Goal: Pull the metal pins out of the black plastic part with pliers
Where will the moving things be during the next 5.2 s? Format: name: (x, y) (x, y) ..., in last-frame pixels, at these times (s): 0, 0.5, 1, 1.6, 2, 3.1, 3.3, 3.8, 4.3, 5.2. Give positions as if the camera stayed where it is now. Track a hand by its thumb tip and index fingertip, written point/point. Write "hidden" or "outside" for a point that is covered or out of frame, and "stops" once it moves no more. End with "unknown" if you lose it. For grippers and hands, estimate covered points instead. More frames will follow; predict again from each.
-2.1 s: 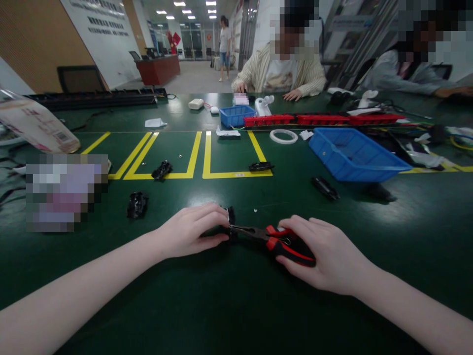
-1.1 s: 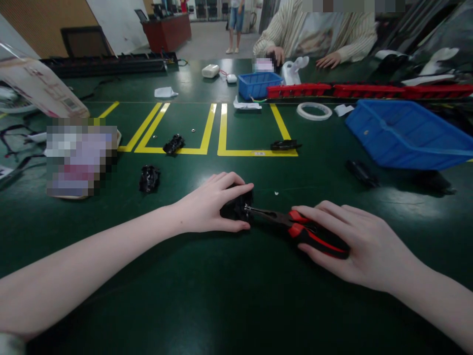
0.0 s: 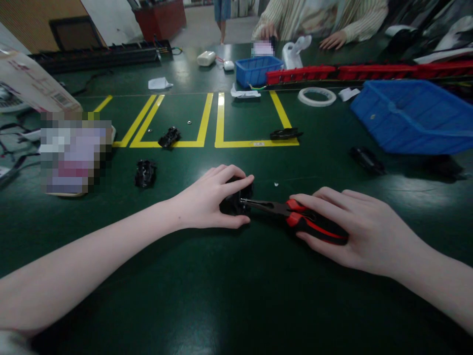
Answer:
red and black needle-nose pliers: (294, 213) (299, 207) (301, 210) (299, 206) (297, 207) (297, 210) (298, 210) (294, 206) (297, 203) (293, 207)
black plastic part with metal pins: (236, 199) (235, 201) (238, 200) (237, 197) (237, 197) (240, 199) (240, 201) (246, 207) (248, 207) (250, 209)
left hand: (247, 220)/(257, 178) (245, 220)/(260, 185) (241, 219)/(253, 207) (239, 215)/(247, 201) (238, 214)/(246, 200) (246, 218)/(257, 183) (245, 213)/(256, 186) (248, 215)/(260, 196) (247, 217)/(261, 197) (249, 220)/(264, 201)
right hand: (303, 227)/(291, 200) (308, 219)/(297, 189) (309, 217)/(294, 190) (303, 217)/(296, 190) (301, 218)/(292, 190) (307, 218)/(298, 197) (304, 216)/(297, 198) (311, 205)/(295, 196) (311, 199)/(295, 193) (309, 202)/(291, 196)

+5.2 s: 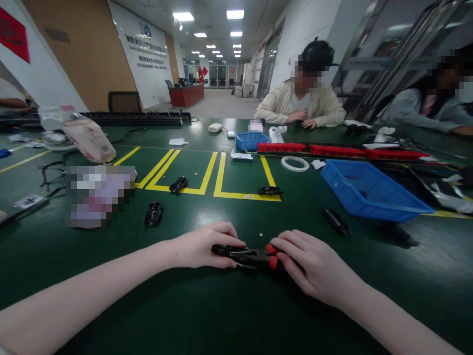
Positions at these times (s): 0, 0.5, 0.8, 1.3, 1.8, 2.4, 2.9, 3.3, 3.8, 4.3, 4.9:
red and black needle-nose pliers: (270, 256) (272, 256) (273, 255) (273, 256) (271, 257) (281, 252) (282, 255) (278, 258) (276, 259) (279, 255) (265, 235)
black plastic part with metal pins: (235, 255) (236, 255) (235, 256) (233, 255) (233, 255) (232, 257) (237, 256) (239, 246) (236, 241) (237, 240) (226, 247)
left hand: (233, 266)/(247, 248) (234, 267)/(248, 248) (233, 266)/(249, 248) (232, 265)/(247, 248) (231, 265)/(248, 248) (231, 265)/(247, 245) (229, 256)/(232, 258) (227, 245)/(230, 249) (226, 243)/(228, 246) (226, 246)/(228, 246) (224, 258)/(225, 250)
right hand: (281, 253)/(269, 247) (283, 252)/(270, 246) (285, 252)/(271, 246) (285, 253)/(271, 247) (281, 257)/(270, 247) (281, 260)/(279, 235) (282, 255)/(275, 237) (278, 260)/(272, 241) (276, 262)/(271, 242) (280, 255)/(272, 238) (265, 229)/(259, 225)

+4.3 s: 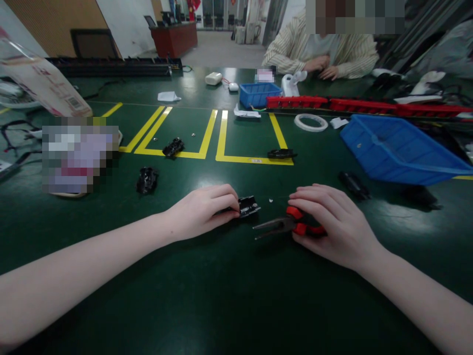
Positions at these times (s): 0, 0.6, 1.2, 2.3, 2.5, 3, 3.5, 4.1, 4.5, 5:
red and black needle-nose pliers: (295, 222) (278, 202) (269, 198) (289, 198) (289, 197) (291, 198) (294, 205) (293, 213) (291, 226) (281, 229)
black plastic part with metal pins: (246, 207) (234, 214) (228, 210) (232, 219) stops
left hand: (233, 213)/(236, 214) (231, 226)/(232, 218) (235, 228)/(244, 194) (236, 247)/(252, 193) (236, 249)/(248, 200) (236, 247)/(252, 191) (235, 247)/(257, 200) (236, 252)/(249, 200) stops
right hand: (295, 221)/(288, 204) (277, 195)/(271, 190) (268, 192)/(264, 187) (279, 211)/(281, 189) (279, 205)/(281, 183) (302, 213)/(300, 176) (302, 217)/(307, 188) (301, 226)/(301, 199) (299, 239)/(299, 214) (292, 239)/(288, 214)

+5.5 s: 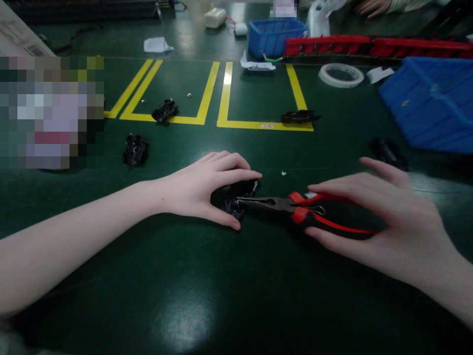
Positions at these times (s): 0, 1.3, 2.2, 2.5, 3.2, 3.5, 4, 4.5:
red and black needle-nose pliers: (298, 207) (297, 211) (300, 218) (302, 219) (304, 218) (304, 218) (301, 217) (300, 218)
black plastic part with metal pins: (234, 197) (234, 198) (239, 199) (239, 199) (248, 192) (248, 195) (247, 198) (242, 199)
left hand: (241, 230)/(262, 176) (242, 229)/(261, 177) (246, 229)/(264, 179) (246, 230)/(261, 179) (241, 207)/(251, 204) (239, 209)/(251, 203) (237, 210)/(244, 209) (241, 218)/(252, 201)
right hand: (309, 220)/(309, 194) (307, 228)/(307, 200) (311, 233)/(289, 196) (314, 232)/(292, 196) stops

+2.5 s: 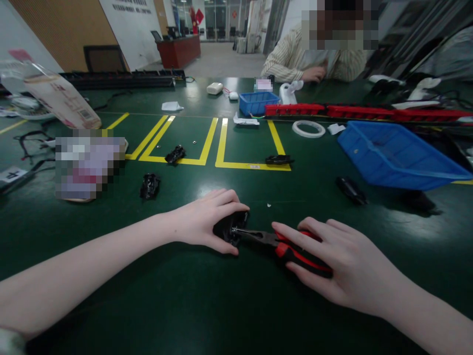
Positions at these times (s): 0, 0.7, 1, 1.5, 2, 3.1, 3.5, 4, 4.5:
left hand: (237, 255)/(249, 210) (232, 234)/(240, 231) (231, 236)/(241, 230) (229, 236)/(235, 236) (233, 243)/(241, 229) (248, 260)/(252, 203) (243, 255)/(251, 208) stops
right hand: (292, 256)/(272, 224) (293, 258)/(274, 224) (295, 257)/(276, 225) (294, 256)/(275, 225) (294, 256)/(275, 225) (293, 258)/(286, 231) (300, 256)/(291, 232) (294, 255)/(286, 230) (295, 256)/(285, 231)

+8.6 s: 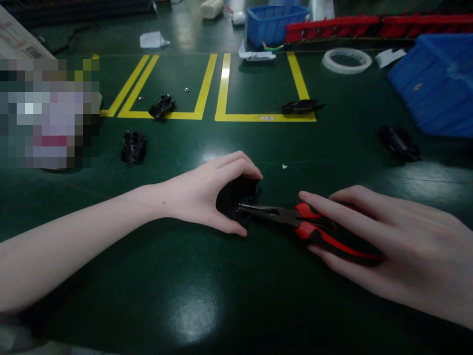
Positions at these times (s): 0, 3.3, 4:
red and black needle-nose pliers: (305, 221) (314, 228) (307, 227)
left hand: (246, 236)/(260, 182) (244, 236)/(266, 181) (248, 236)/(273, 170)
right hand: (327, 244)/(301, 200) (344, 245)/(312, 205) (326, 242)/(302, 203)

